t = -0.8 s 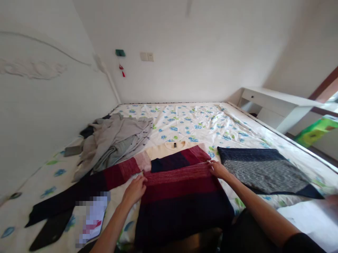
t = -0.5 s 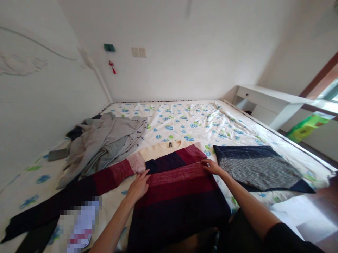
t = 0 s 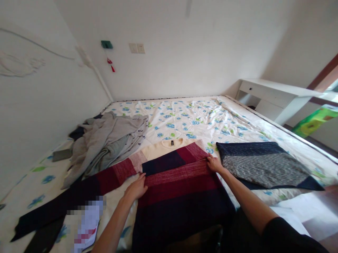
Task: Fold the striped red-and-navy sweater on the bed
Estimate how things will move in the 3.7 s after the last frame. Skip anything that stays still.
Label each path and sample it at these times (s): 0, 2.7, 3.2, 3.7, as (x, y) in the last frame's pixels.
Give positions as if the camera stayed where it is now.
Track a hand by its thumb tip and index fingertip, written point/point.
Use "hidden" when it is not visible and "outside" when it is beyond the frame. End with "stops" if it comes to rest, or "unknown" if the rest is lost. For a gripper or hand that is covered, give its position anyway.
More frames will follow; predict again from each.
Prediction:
striped red-and-navy sweater: (180, 186) (181, 191) (184, 196) (182, 189)
left hand: (145, 185)/(146, 177) (45, 204)/(42, 201) (112, 116)/(113, 110) (145, 186)/(151, 179)
right hand: (209, 162)/(206, 160) (199, 189)/(196, 187) (202, 186)/(202, 187) unknown

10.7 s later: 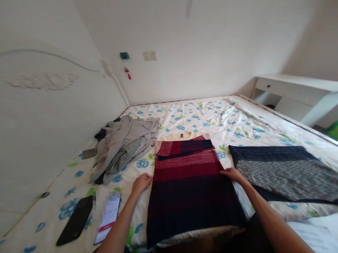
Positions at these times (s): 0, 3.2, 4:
left hand: (152, 177)/(150, 181) (156, 193)/(149, 187) (161, 180)/(160, 181)
right hand: (220, 173)/(225, 176) (224, 171)/(227, 166) (221, 170)/(223, 168)

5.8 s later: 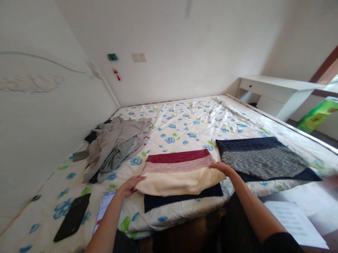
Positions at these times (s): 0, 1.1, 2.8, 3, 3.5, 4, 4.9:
left hand: (150, 178)/(148, 178) (160, 205)/(164, 203) (156, 167)/(154, 168) (155, 162)/(152, 163) (153, 172)/(152, 172) unknown

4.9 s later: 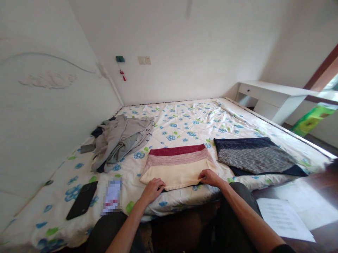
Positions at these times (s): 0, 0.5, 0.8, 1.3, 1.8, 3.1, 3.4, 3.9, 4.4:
striped red-and-navy sweater: (178, 167) (179, 167) (179, 168) (180, 168) (180, 170) (182, 173) (184, 174) (182, 173) (180, 173)
left hand: (163, 188)/(165, 189) (159, 185)/(160, 187) (158, 188)/(158, 189) (147, 166)/(145, 167) (154, 172)/(153, 171) (158, 160)/(154, 154) stops
right hand: (202, 182)/(199, 181) (216, 167)/(216, 167) (217, 171)/(217, 172) (210, 159)/(212, 159) (208, 160)/(209, 159) (168, 157)/(169, 149) (158, 158)/(160, 152) (175, 155)/(177, 150) (192, 152)/(195, 147)

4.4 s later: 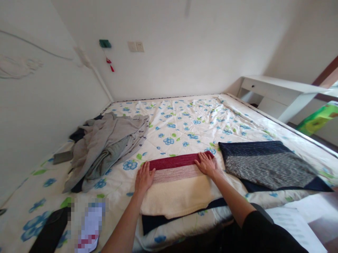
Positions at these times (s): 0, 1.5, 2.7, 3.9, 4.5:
left hand: (153, 169)/(149, 162) (157, 165)/(154, 159) (156, 166)/(154, 160) (152, 166)/(150, 159) (160, 164)/(159, 158)

